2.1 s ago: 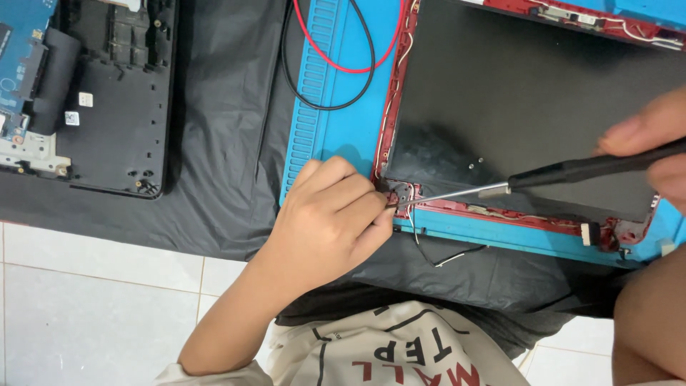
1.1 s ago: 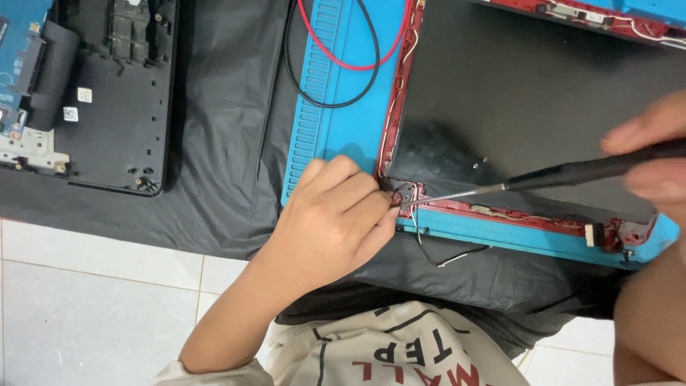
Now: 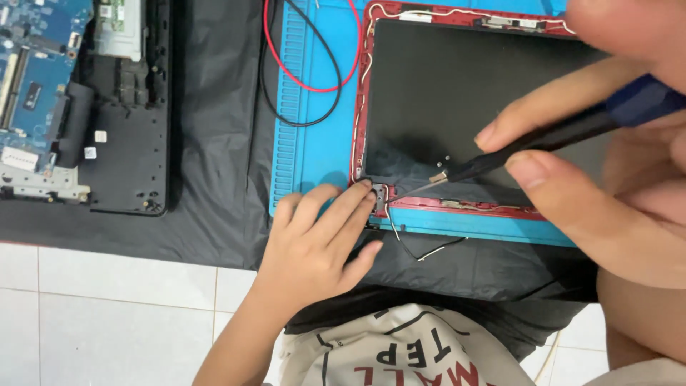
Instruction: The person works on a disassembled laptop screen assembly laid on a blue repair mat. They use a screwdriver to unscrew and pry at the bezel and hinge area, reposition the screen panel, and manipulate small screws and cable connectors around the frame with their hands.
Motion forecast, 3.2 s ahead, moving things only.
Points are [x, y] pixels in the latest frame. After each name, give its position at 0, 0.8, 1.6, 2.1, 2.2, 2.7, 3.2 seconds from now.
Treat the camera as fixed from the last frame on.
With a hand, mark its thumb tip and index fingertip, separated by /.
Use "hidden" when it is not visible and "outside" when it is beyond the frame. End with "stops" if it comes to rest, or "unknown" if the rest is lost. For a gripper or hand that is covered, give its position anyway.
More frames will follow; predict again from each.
black screwdriver with blue cap: [541, 140] [475, 172] [433, 200] hidden hidden hidden hidden
left hand: [374, 243]/[364, 199] [363, 232]/[365, 196] stops
right hand: [531, 152]/[570, 8] [465, 171]/[470, 88] [431, 211]/[444, 151] [420, 226]/[404, 187] [425, 261]/[402, 211] [413, 248]/[397, 235] [420, 236]/[381, 208]

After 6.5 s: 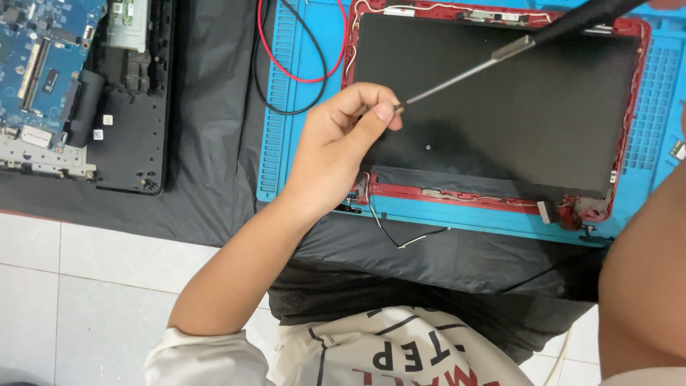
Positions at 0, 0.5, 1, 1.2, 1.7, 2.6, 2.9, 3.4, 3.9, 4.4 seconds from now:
black screwdriver with blue cap: hidden hidden [459, 109] [413, 126] [390, 136] [345, 156] [312, 153] [320, 149] [306, 158] hidden
left hand: [387, 107]/[396, 111] [385, 114]/[400, 115] [312, 157]/[320, 141] [295, 191]/[304, 173] [303, 196]/[318, 171] [307, 199]/[320, 174] [307, 204]/[317, 181] stops

